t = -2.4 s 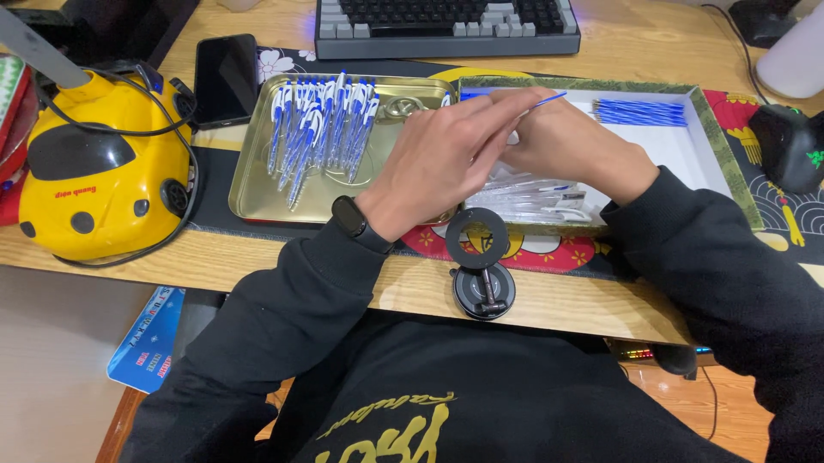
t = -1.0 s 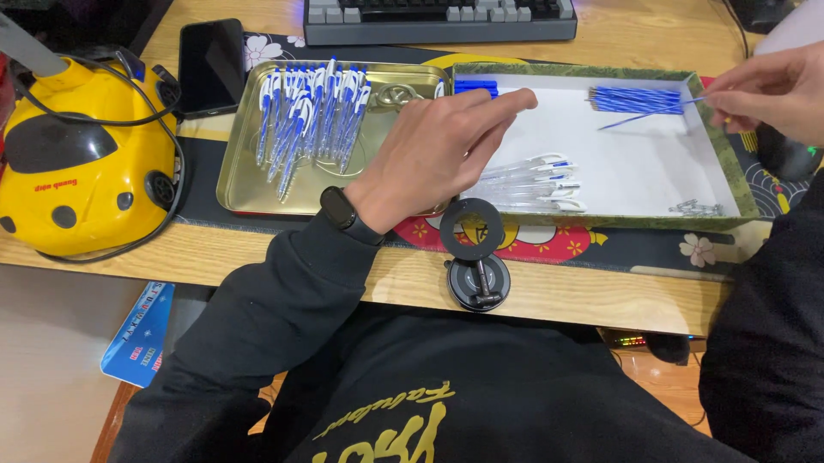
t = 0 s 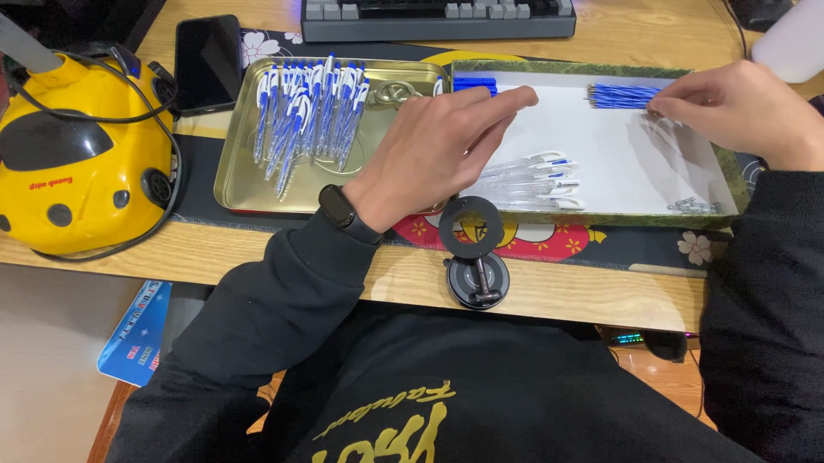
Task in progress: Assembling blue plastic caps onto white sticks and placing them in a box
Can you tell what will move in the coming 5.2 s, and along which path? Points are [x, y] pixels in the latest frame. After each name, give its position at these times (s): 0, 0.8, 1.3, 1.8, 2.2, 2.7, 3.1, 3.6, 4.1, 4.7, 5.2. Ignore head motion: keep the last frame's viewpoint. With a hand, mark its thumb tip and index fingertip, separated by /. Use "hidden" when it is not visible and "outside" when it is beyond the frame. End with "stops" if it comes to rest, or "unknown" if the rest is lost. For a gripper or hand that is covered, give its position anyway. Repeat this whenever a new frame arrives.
clear pen barrel with white clip: hidden hidden hidden hidden hidden hidden hidden hidden hidden [502, 121] [476, 90]
left hand: [505, 118]/[530, 96] [505, 119]/[530, 98] [506, 121]/[534, 99] [508, 122]/[533, 98] [508, 122]/[533, 100] [506, 120]/[532, 99] [505, 122]/[531, 100] [507, 121]/[536, 101] [507, 123]/[535, 101] [501, 132]/[514, 112] [508, 107]/[516, 117]
right hand: [658, 104]/[658, 115] [667, 94]/[664, 106] [648, 106]/[634, 90] [646, 109]/[635, 100] [578, 137]/[564, 108] [597, 137]/[583, 117] [625, 95]/[619, 114] [662, 110]/[660, 128] [658, 107]/[659, 122] [533, 147]/[517, 126] [518, 147]/[510, 151]

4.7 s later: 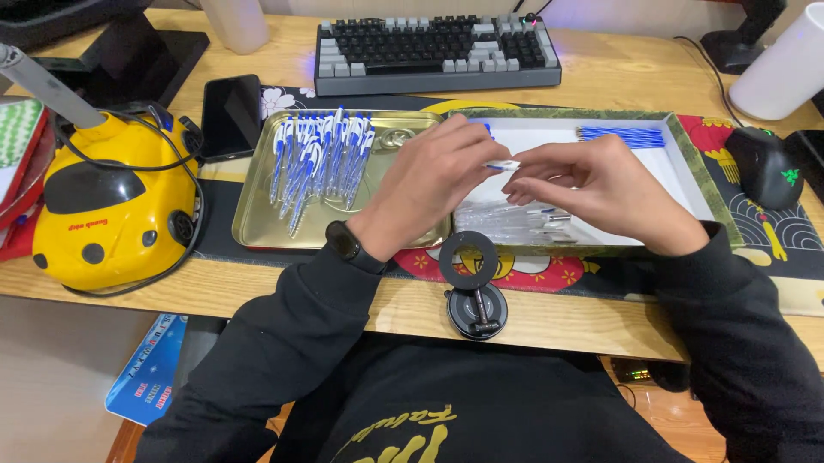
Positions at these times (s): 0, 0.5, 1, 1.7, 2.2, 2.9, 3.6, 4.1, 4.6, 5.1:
clear pen barrel with white clip: [492, 166] [467, 140] [495, 155] [519, 169] [520, 173] [520, 180] [497, 196] hidden hidden hidden
left hand: [492, 175]/[502, 158] [496, 154]/[503, 162] [503, 165]/[505, 132] [513, 182]/[514, 172] [515, 183]/[500, 191] [519, 189]/[510, 195] [511, 204]/[500, 209] [517, 196]/[502, 210] [545, 207]/[569, 223] [562, 224]/[580, 202]
right hand: [520, 188]/[506, 170] [506, 188]/[500, 192] [539, 164]/[526, 173] [650, 203]/[636, 200] [691, 222]/[672, 235] [665, 208]/[661, 208] [519, 190]/[516, 200] [519, 168]/[495, 178] [535, 149]/[496, 172] [539, 154]/[504, 172]

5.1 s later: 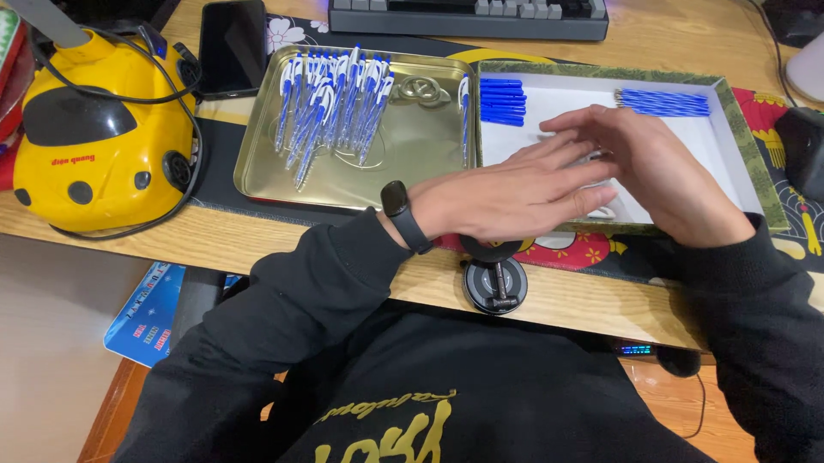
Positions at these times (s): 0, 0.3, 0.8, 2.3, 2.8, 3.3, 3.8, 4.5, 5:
clear pen barrel with white clip: hidden hidden hidden hidden hidden hidden [514, 89] [557, 99] [559, 92]
blue plastic pen cap: hidden hidden hidden hidden hidden hidden [539, 72] [594, 81] [595, 75]
left hand: [608, 197]/[624, 174] [607, 179]/[604, 184] [566, 151]/[525, 181] [453, 84]/[442, 93] [399, 114]/[390, 99] [409, 119]/[409, 121] [501, 107]/[515, 95] [546, 110]/[574, 88] [546, 112]/[572, 84]
right hand: [587, 114]/[540, 133] [606, 108]/[557, 118] [592, 130]/[561, 150] [557, 158]/[532, 157] [553, 148]/[528, 152] [551, 149]/[528, 155] [551, 154]/[525, 156] [562, 159]/[548, 171] [557, 156]/[546, 174]

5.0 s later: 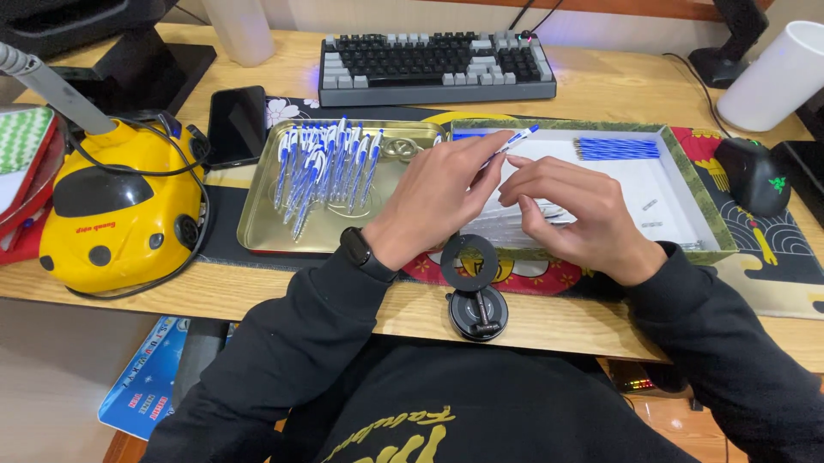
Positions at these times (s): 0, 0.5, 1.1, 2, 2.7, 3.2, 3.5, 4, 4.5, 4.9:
clear pen barrel with white clip: [507, 144] [512, 148] [513, 152] [505, 176] [527, 177] hidden hidden hidden [527, 162] [519, 160]
blue plastic pen cap: [533, 129] [539, 131] [534, 139] [537, 166] [549, 168] [556, 156] [555, 156] [555, 146] [554, 147] hidden
left hand: [499, 160]/[518, 137] [501, 161]/[521, 137] [494, 174]/[519, 142] [510, 187]/[535, 163] [519, 184]/[557, 156] [490, 185]/[546, 146] [490, 188]/[546, 145] [495, 175]/[541, 140] [512, 172]/[546, 145] [500, 173]/[539, 143]
right hand: [511, 194]/[505, 209] [514, 198]/[507, 211] [505, 210]/[502, 218] [538, 155]/[531, 202] [554, 148]/[548, 195] [565, 137]/[552, 175] [562, 141]/[547, 171] [578, 133]/[562, 136] [558, 150]/[554, 145] [504, 178]/[508, 176]

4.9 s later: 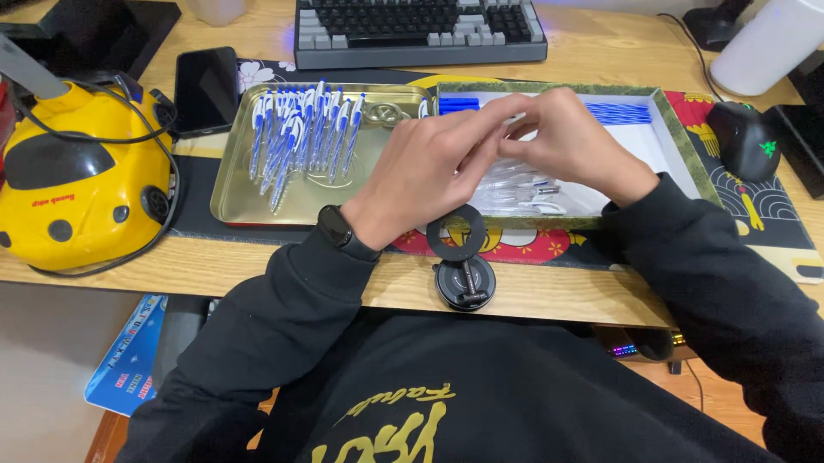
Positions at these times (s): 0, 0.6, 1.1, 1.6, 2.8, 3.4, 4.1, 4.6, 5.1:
clear pen barrel with white clip: [510, 121] [513, 124] [517, 124] [515, 127] [487, 134] [481, 136] [481, 112] hidden hidden
blue striped pen refill: hidden hidden hidden hidden hidden hidden [564, 84] [617, 136] hidden
left hand: [489, 136]/[531, 101] [495, 137]/[528, 110] [493, 142]/[529, 109] [493, 142]/[527, 111] [465, 134]/[482, 133] [460, 127]/[472, 131] [445, 140]/[515, 98] [457, 137]/[508, 101] [459, 133]/[511, 99]
right hand: [493, 144]/[497, 142] [496, 151]/[502, 154] [496, 158]/[498, 163] [494, 161]/[493, 167] [483, 153]/[471, 140] [497, 150]/[485, 147] [612, 58]/[598, 75] [661, 108]/[657, 110] [630, 136]/[619, 139]

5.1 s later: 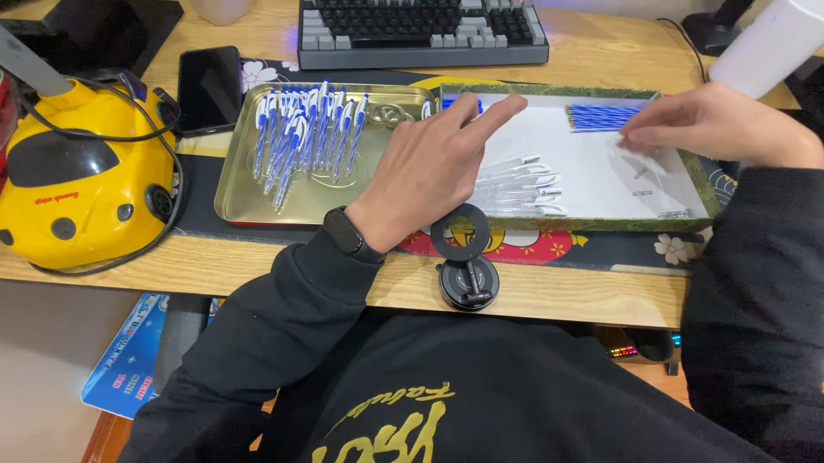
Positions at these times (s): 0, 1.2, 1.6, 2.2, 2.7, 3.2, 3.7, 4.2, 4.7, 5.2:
clear pen barrel with white clip: hidden hidden [509, 141] [507, 150] [527, 142] [537, 157] [529, 164] hidden hidden hidden
left hand: [463, 134]/[515, 100] [479, 147]/[525, 117] [500, 154]/[518, 125] [489, 134]/[500, 147] [528, 152]/[499, 152] [542, 163]/[513, 171] [534, 185]/[507, 182] [514, 159]/[507, 173] [511, 152]/[495, 172] [516, 154]/[470, 181]
right hand: [631, 139]/[620, 141] [631, 200]/[626, 210] [534, 152]/[526, 136] [541, 164]/[521, 156] [650, 192]/[632, 194] [669, 209]/[650, 215] [565, 137]/[552, 138] [534, 130]/[513, 126] [533, 126]/[514, 129] [553, 146]/[541, 141]

